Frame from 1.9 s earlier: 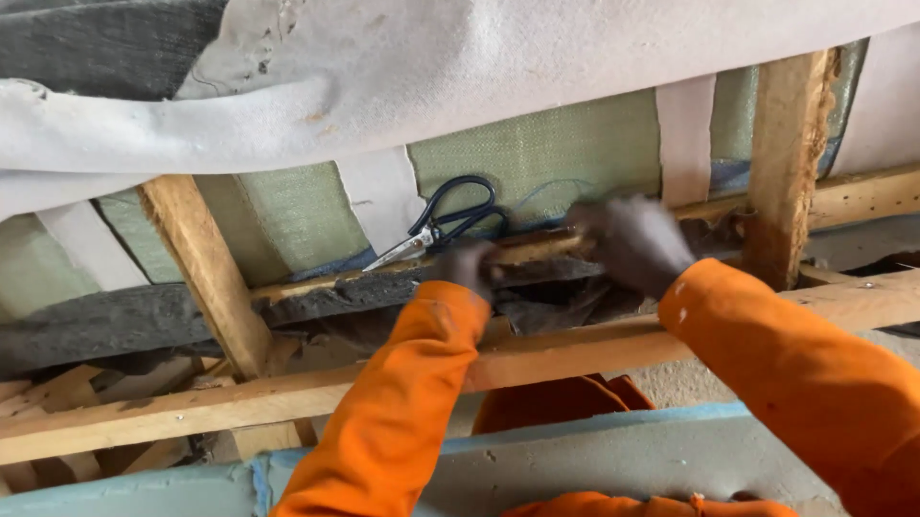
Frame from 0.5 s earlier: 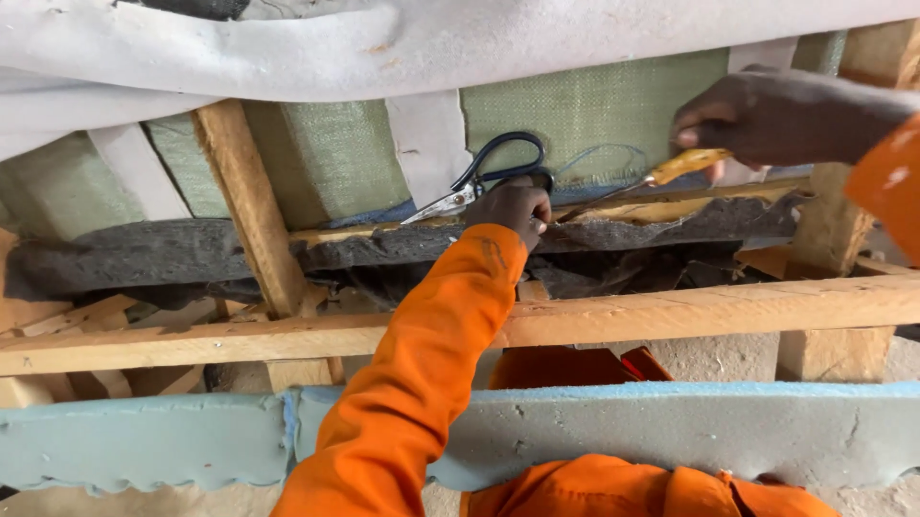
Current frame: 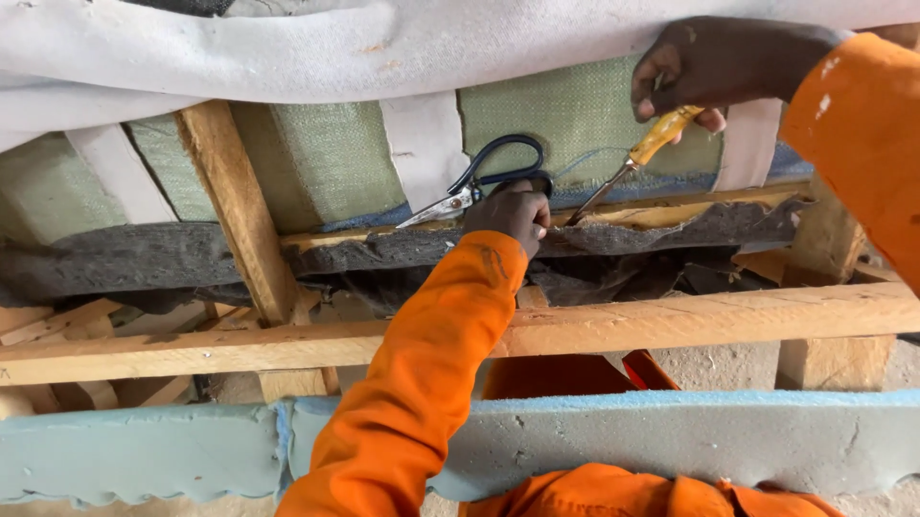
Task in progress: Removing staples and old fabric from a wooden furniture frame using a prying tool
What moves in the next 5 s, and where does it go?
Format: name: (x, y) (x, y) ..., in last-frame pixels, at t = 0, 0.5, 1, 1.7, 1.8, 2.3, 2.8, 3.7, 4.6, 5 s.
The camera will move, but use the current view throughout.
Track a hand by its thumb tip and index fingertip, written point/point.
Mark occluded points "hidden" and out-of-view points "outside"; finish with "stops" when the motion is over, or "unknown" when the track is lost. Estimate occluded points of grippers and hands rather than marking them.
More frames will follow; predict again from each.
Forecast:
yellow-handled prying tool: (635, 158) (609, 168) (612, 269) (631, 230) (631, 233) (641, 201) (629, 227) (633, 216) (598, 197) (542, 260)
dark grey fabric strip: (575, 240) (566, 238) (562, 257) (551, 247) (549, 245) (551, 240) (547, 243) (540, 242) (542, 242) (547, 255)
left hand: (538, 229)/(540, 232) (537, 229)/(541, 227) (538, 240)/(541, 241) (514, 237)/(523, 232) (515, 233)/(523, 229) (505, 230)/(521, 223) (505, 236)/(514, 223) (488, 240)/(496, 234) (489, 238)/(495, 230) (495, 243)/(504, 236)
right hand: (643, 116)/(653, 129) (603, 130)/(618, 142) (645, 276)/(653, 270) (669, 218)/(659, 219) (668, 222)/(656, 220) (683, 200)/(668, 192) (671, 218)/(657, 216) (672, 208)/(665, 206) (625, 169)/(617, 169) (552, 299)/(553, 291)

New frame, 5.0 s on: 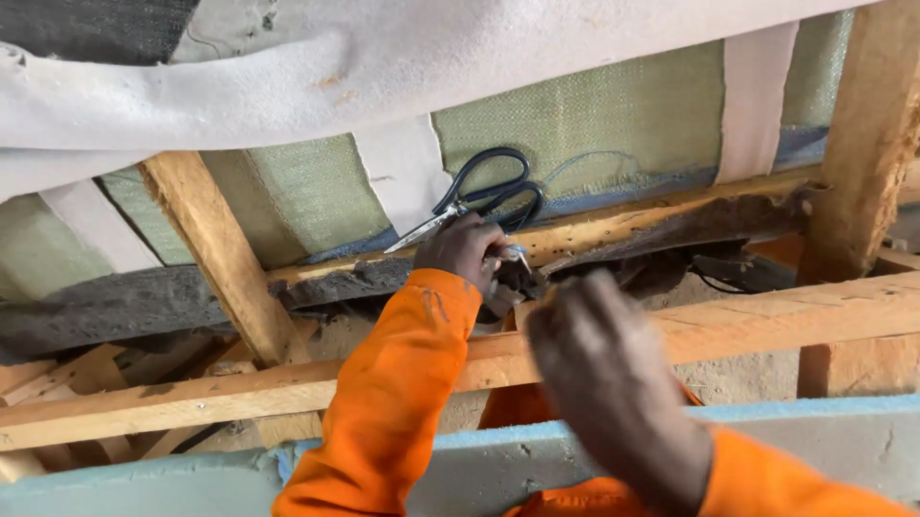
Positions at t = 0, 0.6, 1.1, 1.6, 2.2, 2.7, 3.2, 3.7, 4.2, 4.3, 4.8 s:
yellow-handled prying tool: (540, 294) (643, 234) (620, 236) (611, 213) (595, 196) (585, 185) (595, 208) (572, 180) (568, 316) (532, 320) (587, 191)
dark grey fabric strip: (549, 270) (544, 258) (539, 258) (531, 255) (531, 255) (531, 255) (531, 255) (531, 255) (532, 272) (532, 265) (529, 260)
left hand: (492, 264)/(501, 256) (491, 252)/(505, 249) (491, 244)/(495, 241) (394, 242)/(376, 231) (414, 239)/(391, 241) (422, 289)/(402, 245) stops
right hand: (555, 336)/(555, 328) (703, 230)/(697, 224) (658, 228)/(648, 221) (641, 206)/(636, 187) (629, 183)/(613, 168) (602, 168)/(600, 148) (625, 185)/(609, 172) (571, 162)/(578, 141) (579, 332)/(583, 309) (573, 349)/(554, 330) (607, 163)/(611, 165)

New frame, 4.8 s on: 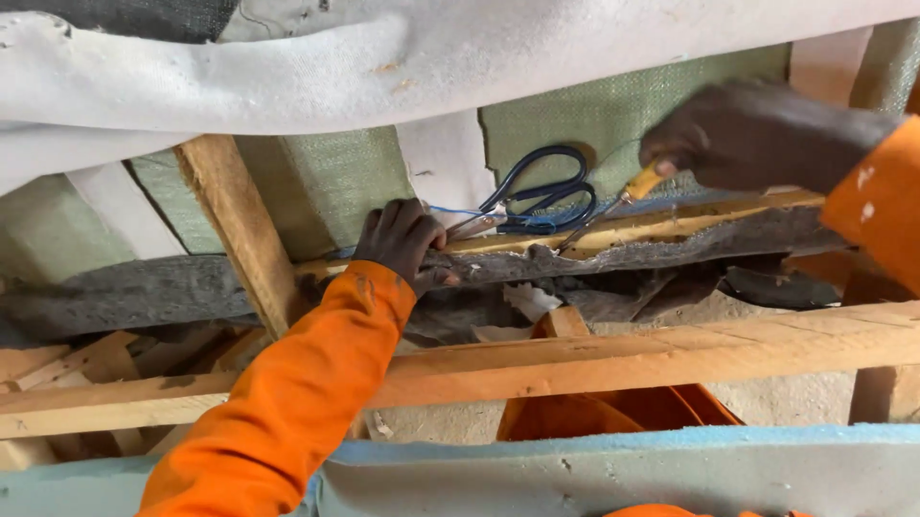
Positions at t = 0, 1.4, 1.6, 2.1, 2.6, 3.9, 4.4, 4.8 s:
yellow-handled prying tool: (630, 194) (614, 332) (678, 286) (618, 206) (592, 196) (584, 218) (552, 204) (561, 290)
left hand: (450, 284)/(432, 245) (448, 280)/(428, 246) (483, 279)/(490, 247) (475, 285)/(496, 262) (490, 263)/(503, 257) (411, 278)/(409, 259) (428, 294)/(413, 247) (428, 294)/(408, 249)
right hand: (655, 165)/(657, 168) (668, 372)/(641, 339) (722, 316)/(674, 277) (649, 185)/(629, 178) (630, 155)/(610, 171) (621, 193)/(583, 185) (575, 169)/(575, 180) (610, 311)/(590, 281)

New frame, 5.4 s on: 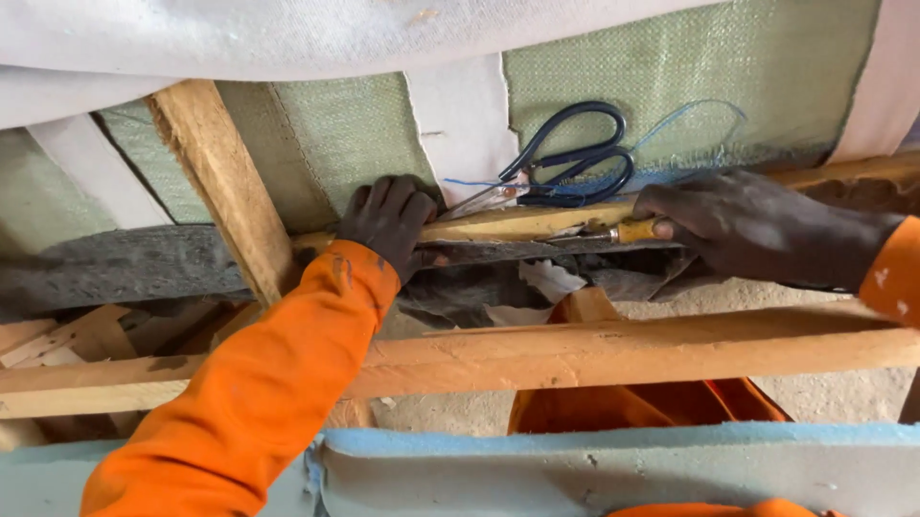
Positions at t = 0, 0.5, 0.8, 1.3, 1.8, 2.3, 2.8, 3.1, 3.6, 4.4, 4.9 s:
yellow-handled prying tool: (618, 233) (601, 237) (578, 253) (597, 235) (543, 244) (565, 197) (554, 225) (541, 259) (570, 245) (558, 258) (462, 279)
dark grey fabric strip: (586, 246) (580, 249) (574, 235) (579, 248) (505, 256) (580, 235) (580, 241) (555, 235) (566, 232) (565, 239) (554, 236)
left hand: (446, 264)/(425, 215) (454, 262)/(428, 214) (441, 264)/(423, 218) (426, 275)/(422, 219) (427, 276)/(417, 220) (428, 274)/(422, 221) (429, 270)/(424, 216) (428, 269)/(420, 215) (299, 217)/(302, 191) (253, 185)/(203, 169) (245, 183)/(190, 170)
right hand: (663, 226)/(639, 207) (651, 222)/(635, 210) (647, 261)/(624, 248) (630, 219)/(629, 226) (577, 237)/(582, 229) (606, 181)/(592, 176) (580, 207)/(586, 214) (564, 265)/(575, 246) (600, 247)/(624, 263) (587, 262)/(569, 251) (514, 284)/(527, 309)

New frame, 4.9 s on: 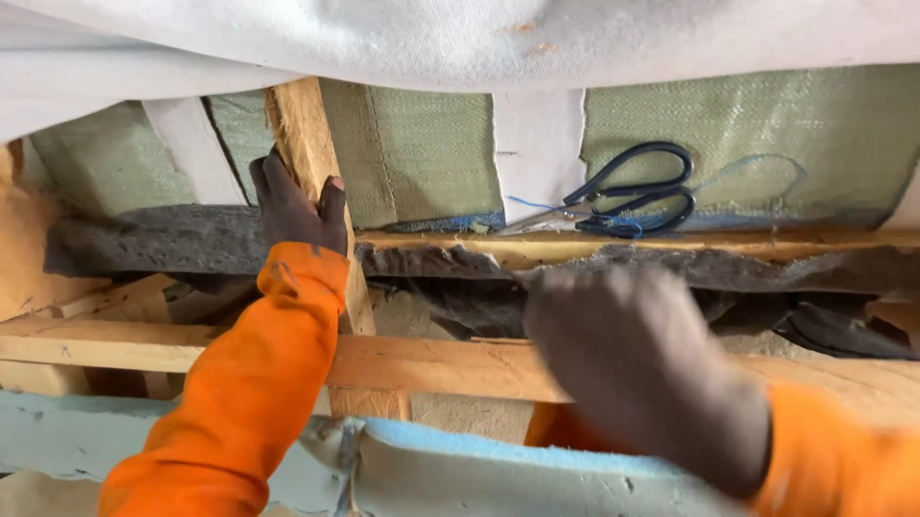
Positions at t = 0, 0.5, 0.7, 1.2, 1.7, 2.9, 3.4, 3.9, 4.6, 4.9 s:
yellow-handled prying tool: (529, 287) (603, 285) (604, 270) (595, 297) (604, 282) (522, 315) (546, 225) (553, 201) (523, 177) (510, 168)
dark grey fabric strip: (621, 258) (611, 261) (587, 278) (605, 264) (598, 271) (581, 276) stops
right hand: (580, 298)/(588, 323) (619, 293)/(639, 301) (618, 270)/(626, 272) (618, 308)/(643, 314) (632, 285)/(598, 262) (577, 329)/(572, 337) (564, 220)/(600, 233) (566, 187)/(581, 193) (541, 138)/(553, 145) (534, 129)/(546, 137)

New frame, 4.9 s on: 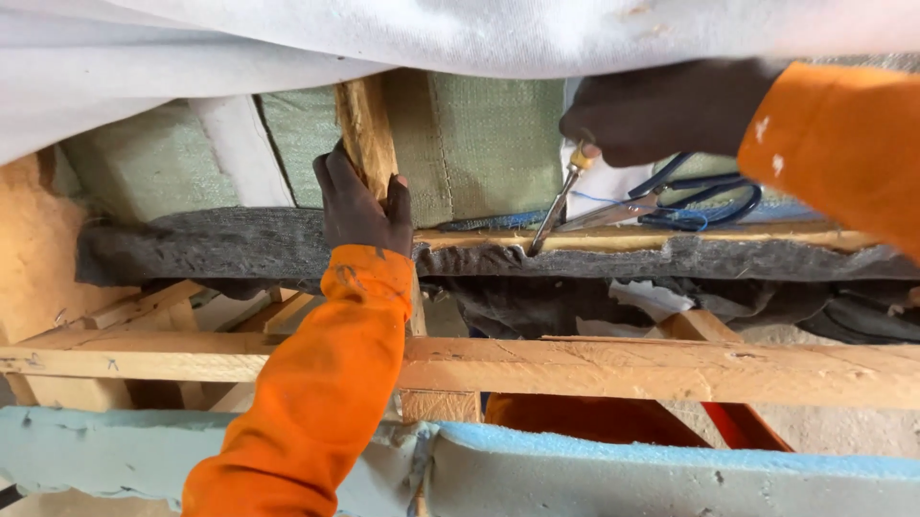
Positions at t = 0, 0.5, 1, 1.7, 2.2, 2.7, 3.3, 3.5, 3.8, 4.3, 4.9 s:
yellow-handled prying tool: (579, 162) (655, 218) (655, 269) (659, 249) (653, 233) (604, 179) (577, 196) (586, 245) (597, 314) (593, 278) (644, 291)
dark grey fabric strip: (654, 261) (650, 265) (635, 270) (639, 266) (641, 262) (647, 262) (643, 260) (623, 294) (641, 260) (559, 292) (648, 263)
left hand: (395, 173)/(351, 147) (395, 180)/(351, 148) (396, 174)/(353, 150) (542, 267)/(546, 266) (548, 261)/(544, 252) (551, 259)/(537, 254) (552, 258)/(539, 254) (537, 243)/(538, 239) (516, 271)/(529, 267) (528, 281)/(531, 280) (534, 288)/(543, 270)
right hand: (606, 122)/(620, 131) (676, 202)/(706, 215) (721, 273)/(708, 284) (692, 257)/(709, 249) (682, 233)/(684, 224) (628, 161)/(650, 165) (606, 165)/(610, 159) (560, 220)/(586, 242) (618, 333)/(629, 344) (655, 286)/(633, 305) (688, 305)/(667, 301)

